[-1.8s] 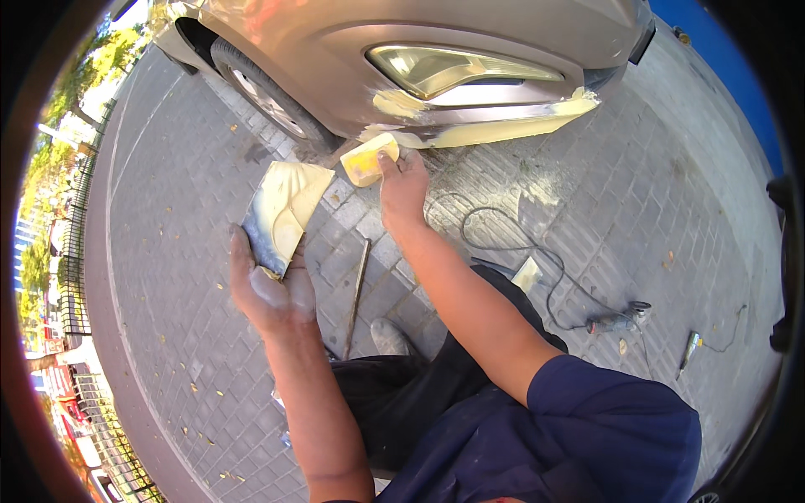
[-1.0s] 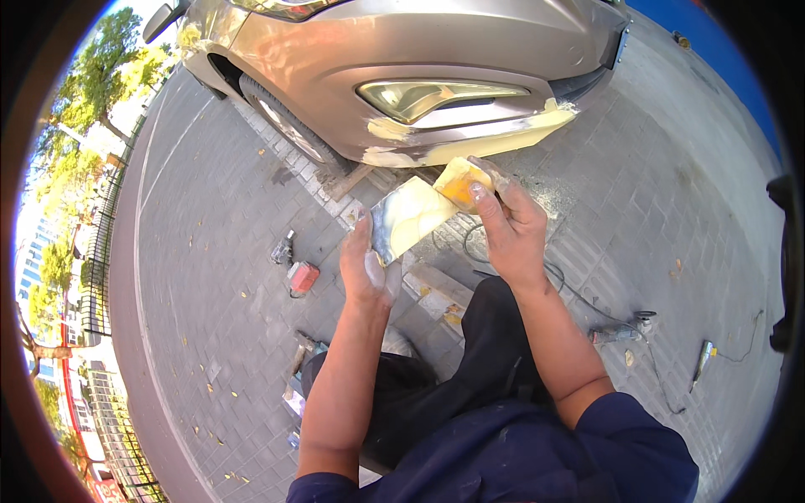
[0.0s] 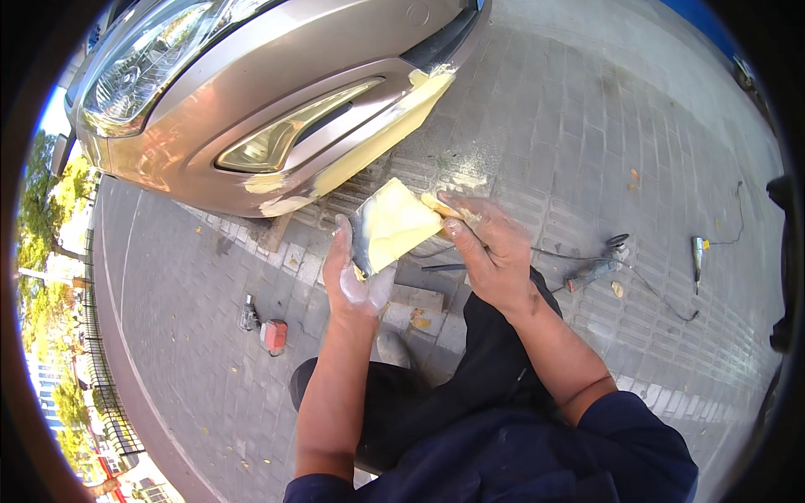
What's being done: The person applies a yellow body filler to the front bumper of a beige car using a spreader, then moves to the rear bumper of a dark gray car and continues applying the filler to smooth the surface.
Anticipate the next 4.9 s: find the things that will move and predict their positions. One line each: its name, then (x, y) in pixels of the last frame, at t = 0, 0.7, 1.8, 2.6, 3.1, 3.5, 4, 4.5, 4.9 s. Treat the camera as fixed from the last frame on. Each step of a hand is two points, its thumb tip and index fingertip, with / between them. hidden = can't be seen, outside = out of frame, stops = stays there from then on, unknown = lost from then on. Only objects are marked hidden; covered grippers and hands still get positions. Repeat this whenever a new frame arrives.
wide metal blade loaded with yellow filler: (391, 225) (447, 193) (516, 340) hidden hidden hidden hidden hidden hidden
thin rectangular metal scraper: (476, 264) (476, 264) (653, 442) outside outside hidden hidden hidden hidden
left hand: (336, 224)/(365, 203) (407, 186)/(422, 181) (460, 267)/(508, 282) unknown
right hand: (453, 226)/(450, 201) (489, 191)/(474, 190) (630, 439)/(630, 437) outside outside unknown

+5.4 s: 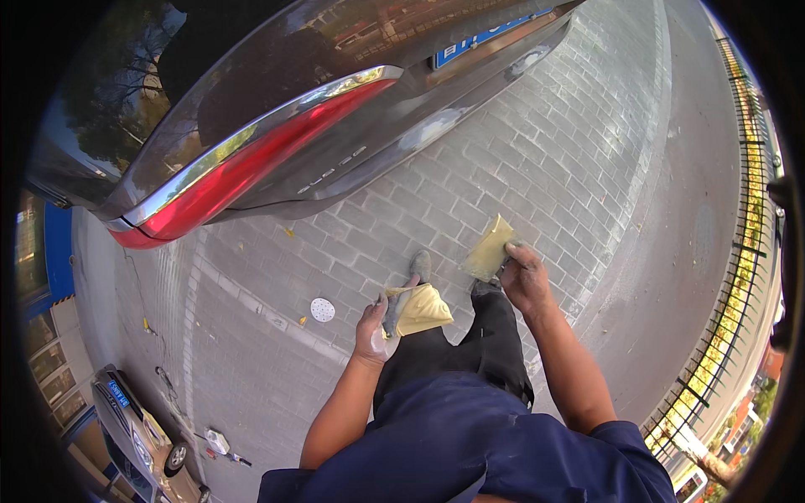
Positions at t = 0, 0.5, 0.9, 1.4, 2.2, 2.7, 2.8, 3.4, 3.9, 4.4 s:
wide metal blade loaded with yellow filler: (416, 309) (450, 251) (418, 213) (382, 210) (447, 186) (460, 191) (460, 193) (404, 215) (403, 209) (409, 203)
thin rectangular metal scraper: (489, 248) (430, 219) (392, 182) (356, 182) (437, 158) (464, 124) (462, 126) (438, 140) (443, 130) (438, 126)
left hand: (379, 295)/(399, 285) (418, 261)/(424, 255) (387, 235)/(387, 214) (380, 233)/(358, 226) (420, 196)/(424, 190) (441, 188)/(442, 191) (436, 191)/(436, 197) (385, 229)/(388, 207) (383, 228)/(383, 206) (386, 222)/(392, 202)
right hand: (508, 246)/(498, 242) (469, 153)/(469, 139) (398, 201)/(384, 176) (443, 121)/(456, 101) (479, 147)/(458, 146) (472, 130)/(466, 119) (472, 130)/(464, 120) (445, 141)/(435, 135) (457, 132)/(450, 127) (454, 133)/(441, 128)

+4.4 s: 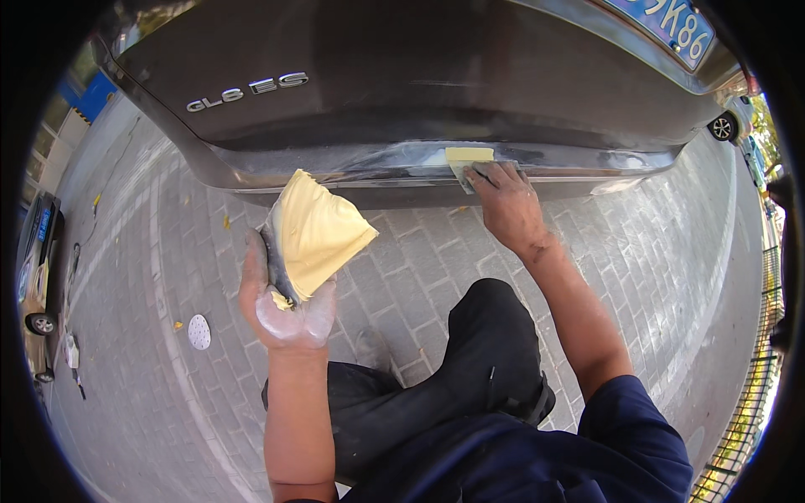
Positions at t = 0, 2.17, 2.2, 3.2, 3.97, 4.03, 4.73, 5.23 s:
wide metal blade loaded with yellow filler: (314, 235) (317, 228) (320, 227) (317, 229) (376, 210) (406, 203) (574, 192) (606, 187)
small yellow plastic spreader: hidden hidden hidden hidden hidden hidden (579, 164) (602, 171)
thin rectangular metal scraper: (469, 165) (438, 159) (437, 160) (441, 153) (545, 217) (561, 226) (662, 237) (670, 206)
left hand: (244, 237)/(280, 204) (245, 230)/(279, 195) (246, 229)/(281, 193) (244, 230)/(284, 192) (321, 191)/(353, 167) (357, 177)/(388, 159) (572, 152)/(562, 161) (605, 158)/(595, 188)
right hand: (489, 191)/(472, 171) (444, 185)/(424, 166) (440, 183)/(421, 164) (462, 172)/(441, 154) (550, 227)/(541, 210) (573, 245)/(568, 230) (676, 243)/(674, 231) (685, 203)/(677, 198)

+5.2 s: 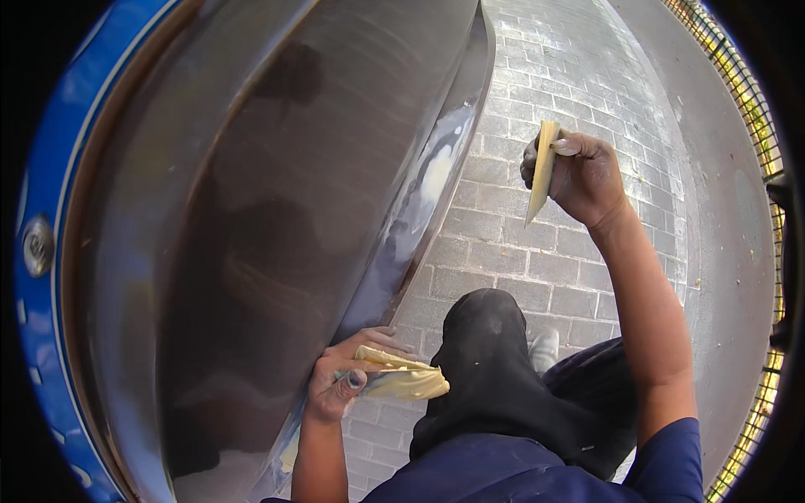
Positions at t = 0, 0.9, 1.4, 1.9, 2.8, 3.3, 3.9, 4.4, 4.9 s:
thin rectangular metal scraper: (541, 171) (436, 165) (438, 156) (477, 169) (446, 152) (461, 129) (453, 132) (435, 190) (442, 186)
right hand: (562, 139)/(542, 136) (469, 180)/(434, 173) (472, 175)/(442, 169) (502, 190)/(469, 184) (476, 174)/(445, 165) (483, 146)/(455, 140) (479, 151)/(445, 145) (466, 214)/(420, 213) (468, 209)/(433, 203)

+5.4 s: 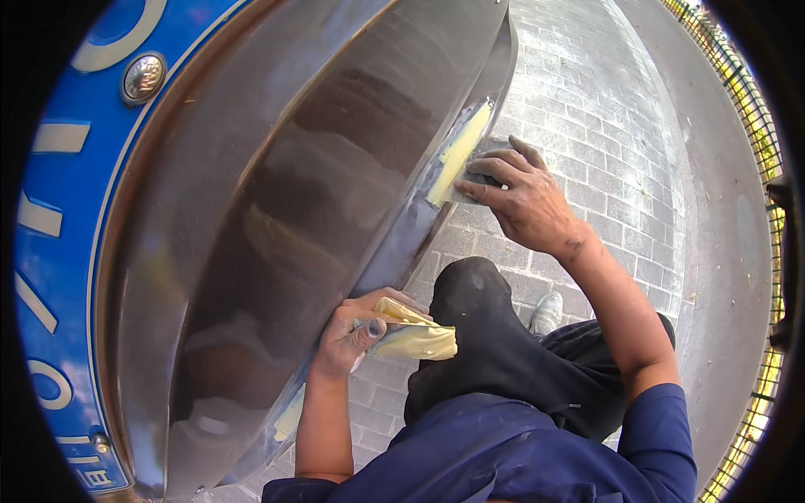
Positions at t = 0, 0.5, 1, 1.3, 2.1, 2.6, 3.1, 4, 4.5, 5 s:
wide metal blade loaded with yellow filler: (414, 342) (414, 341) (413, 341) (439, 289) (507, 230) (535, 262) (495, 221) (443, 175) (450, 197) (450, 199)
small yellow plastic spreader: (400, 311) (401, 311) (400, 311) (405, 262) (507, 246) (564, 237) (570, 235) (532, 205) (493, 132) (482, 147)
thin rectangular metal scraper: (475, 171) (489, 177) (481, 151) (532, 198) (525, 252) (557, 256) stops
left hand: (379, 332)/(415, 321) (382, 328)/(416, 320) (378, 333)/(413, 321) (380, 268)/(395, 271) (449, 218)/(475, 198) (494, 232)/(528, 220) (448, 212)/(473, 195) (399, 176)/(402, 144) (399, 175)/(422, 155) (395, 166)/(431, 152)
right hand: (492, 197)/(462, 186) (502, 198)/(473, 190) (507, 178)/(482, 171) (571, 209)/(560, 193) (557, 268)/(556, 247) (555, 268)/(537, 241) (583, 243)/(573, 222) (533, 214)/(530, 203) (495, 140)/(492, 130) (481, 159)/(481, 143)

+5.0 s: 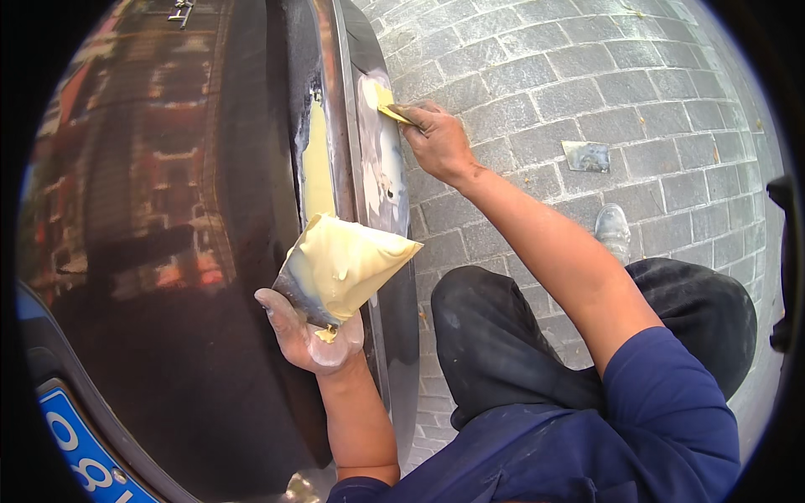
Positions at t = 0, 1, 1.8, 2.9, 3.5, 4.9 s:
wide metal blade loaded with yellow filler: (342, 267) (348, 267) (342, 270) (333, 273) (326, 272) (338, 271)
small yellow plastic spreader: (396, 112) (401, 170) (391, 105) (393, 81) (398, 175) (394, 134)
left hand: (253, 307)/(281, 243) (271, 314)/(277, 257) (256, 312)/(275, 254) (270, 310)/(262, 258) (250, 301)/(265, 247) (257, 310)/(272, 249)
right hand: (406, 125)/(393, 108) (412, 187)/(398, 159) (402, 112)/(393, 101) (402, 89)/(394, 79) (416, 187)/(394, 168) (397, 140)/(397, 135)

